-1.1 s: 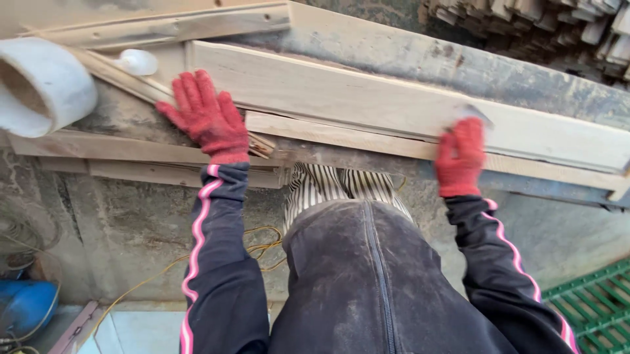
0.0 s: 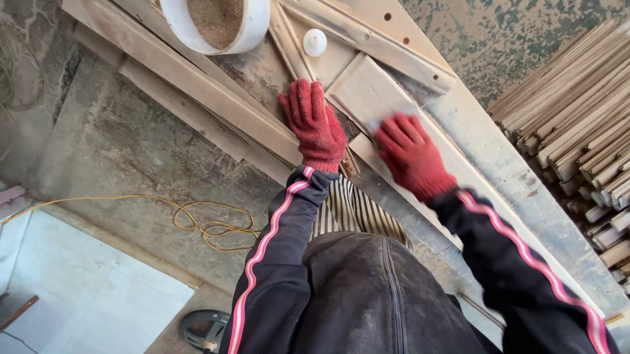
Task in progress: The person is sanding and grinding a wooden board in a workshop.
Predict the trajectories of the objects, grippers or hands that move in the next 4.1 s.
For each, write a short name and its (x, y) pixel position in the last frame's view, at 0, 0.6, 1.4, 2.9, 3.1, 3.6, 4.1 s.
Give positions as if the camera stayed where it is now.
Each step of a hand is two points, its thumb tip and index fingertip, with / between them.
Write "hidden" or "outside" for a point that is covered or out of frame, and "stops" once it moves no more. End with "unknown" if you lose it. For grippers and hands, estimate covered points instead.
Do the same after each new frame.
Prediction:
long pale wooden board: (468, 179) (468, 179) (468, 179) (468, 179) (468, 179) (468, 179) (478, 196)
small grey sandpaper piece: (396, 122) (354, 59) (464, 146) (452, 170) (380, 107) (477, 169) (547, 214)
left hand: (330, 105)/(319, 82) (329, 102)/(319, 82) (366, 103)/(351, 81) (297, 165)/(281, 155) (260, 190)/(243, 183) (281, 142)/(265, 126) (387, 58)/(359, 33)
right hand: (373, 145)/(373, 130) (344, 107)/(339, 74) (430, 171)/(457, 150) (436, 180)/(445, 177) (366, 125)/(373, 120) (390, 84)/(402, 61) (532, 212)/(542, 211)

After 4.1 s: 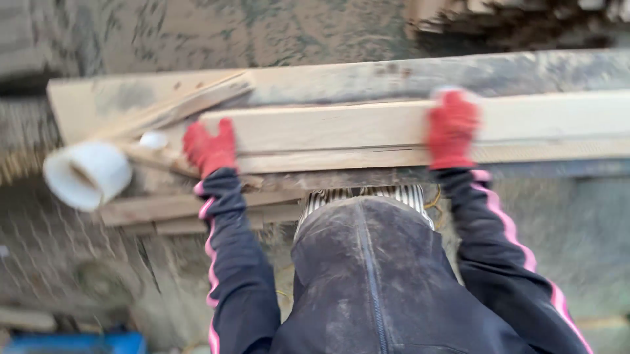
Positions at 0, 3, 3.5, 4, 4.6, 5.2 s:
long pale wooden board: (421, 123) (372, 217) (289, 225) (230, 230) (159, 235) (124, 197)
left hand: (226, 119)/(200, 122) (328, 283)/(331, 282) outside/(198, 353) (200, 274)/(204, 268) (125, 270)/(131, 269) (79, 221)/(85, 221)

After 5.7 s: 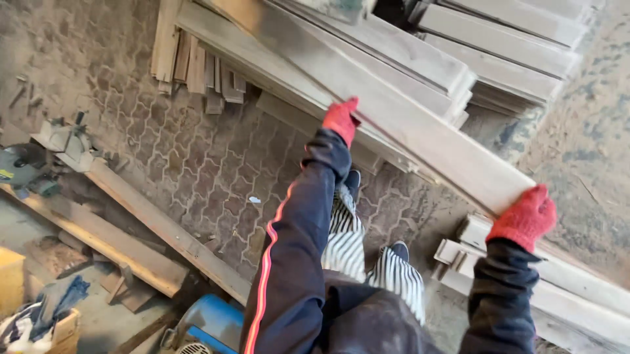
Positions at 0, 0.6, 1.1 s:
long pale wooden board: (379, 106) (341, 30) (341, 33)
left hand: (355, 100)/(357, 102) (283, 42)/(280, 43) (262, 71)/(259, 73)
right hand: (546, 184)/(529, 193) (450, 67)/(450, 70) (431, 142)/(452, 138)

